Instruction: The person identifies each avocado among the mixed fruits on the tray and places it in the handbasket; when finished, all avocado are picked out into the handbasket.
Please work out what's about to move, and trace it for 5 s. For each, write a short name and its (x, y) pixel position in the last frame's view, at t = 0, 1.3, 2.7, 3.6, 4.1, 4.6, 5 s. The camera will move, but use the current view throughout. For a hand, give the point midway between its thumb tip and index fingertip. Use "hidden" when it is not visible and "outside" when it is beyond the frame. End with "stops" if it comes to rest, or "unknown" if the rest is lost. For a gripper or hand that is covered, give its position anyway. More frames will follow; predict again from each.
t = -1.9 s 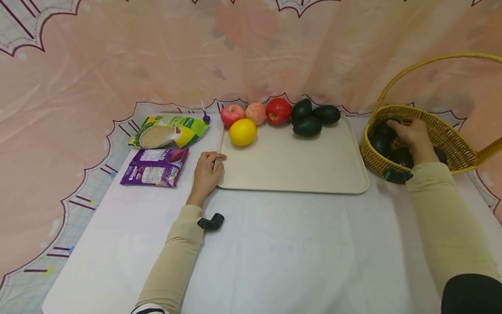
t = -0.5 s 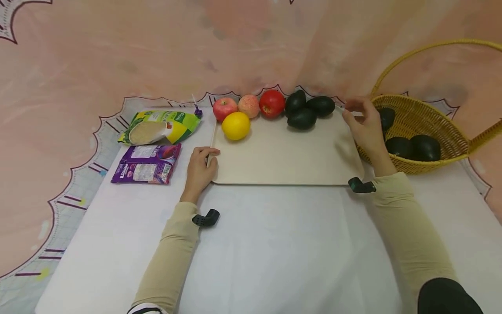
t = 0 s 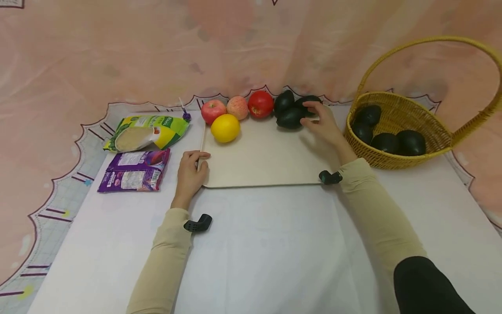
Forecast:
dark green avocado: (290, 118) (295, 119) (336, 109) (369, 109) (383, 111) (394, 114) (395, 115)
right hand: (298, 112) (288, 120) (332, 106) (370, 105) (384, 104) (393, 105) (394, 107)

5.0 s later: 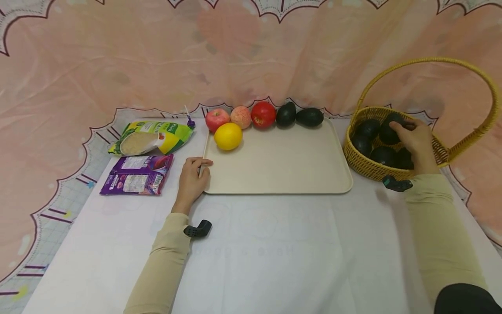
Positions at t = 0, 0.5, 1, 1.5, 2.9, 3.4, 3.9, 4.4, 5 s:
dark green avocado: (393, 128) (392, 133) (389, 135) (386, 136) hidden (387, 136) stops
right hand: (392, 120) (392, 125) (388, 129) (387, 128) (358, 119) (339, 117) (323, 117) (314, 115) (306, 116)

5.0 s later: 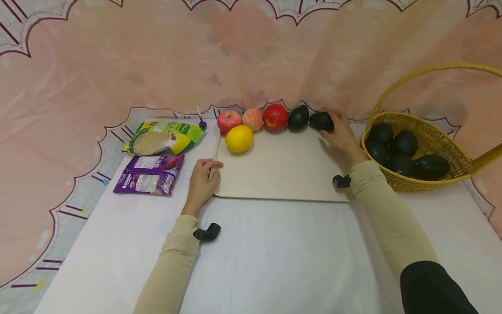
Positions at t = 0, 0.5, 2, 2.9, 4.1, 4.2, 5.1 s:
dark green avocado: (322, 122) (323, 125) (415, 127) (437, 139) (435, 144) stops
right hand: (319, 119) (318, 122) (415, 125) (441, 136) (436, 141) (436, 141) (433, 146)

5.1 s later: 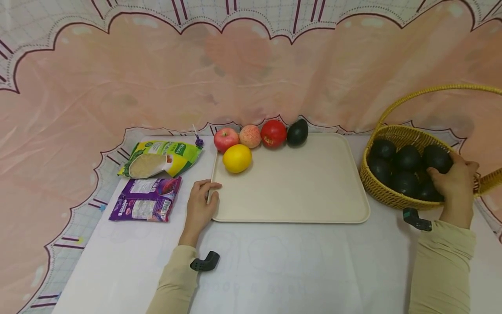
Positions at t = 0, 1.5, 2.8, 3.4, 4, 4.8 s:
dark green avocado: (297, 133) (297, 133) (297, 133) (301, 132) (310, 129) (329, 140)
right hand: (438, 160) (355, 140) (295, 130) (298, 128) (305, 125) (325, 135)

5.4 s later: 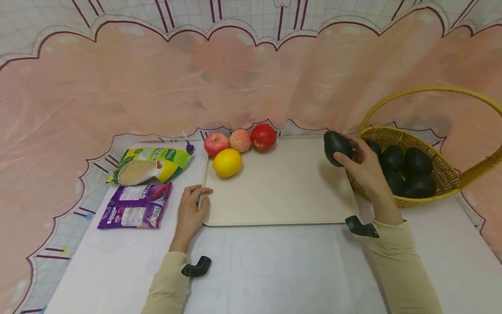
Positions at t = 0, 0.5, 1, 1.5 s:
dark green avocado: (338, 148) (349, 153) (373, 153) (383, 156)
right hand: (334, 144) (347, 148) (370, 148) (384, 150)

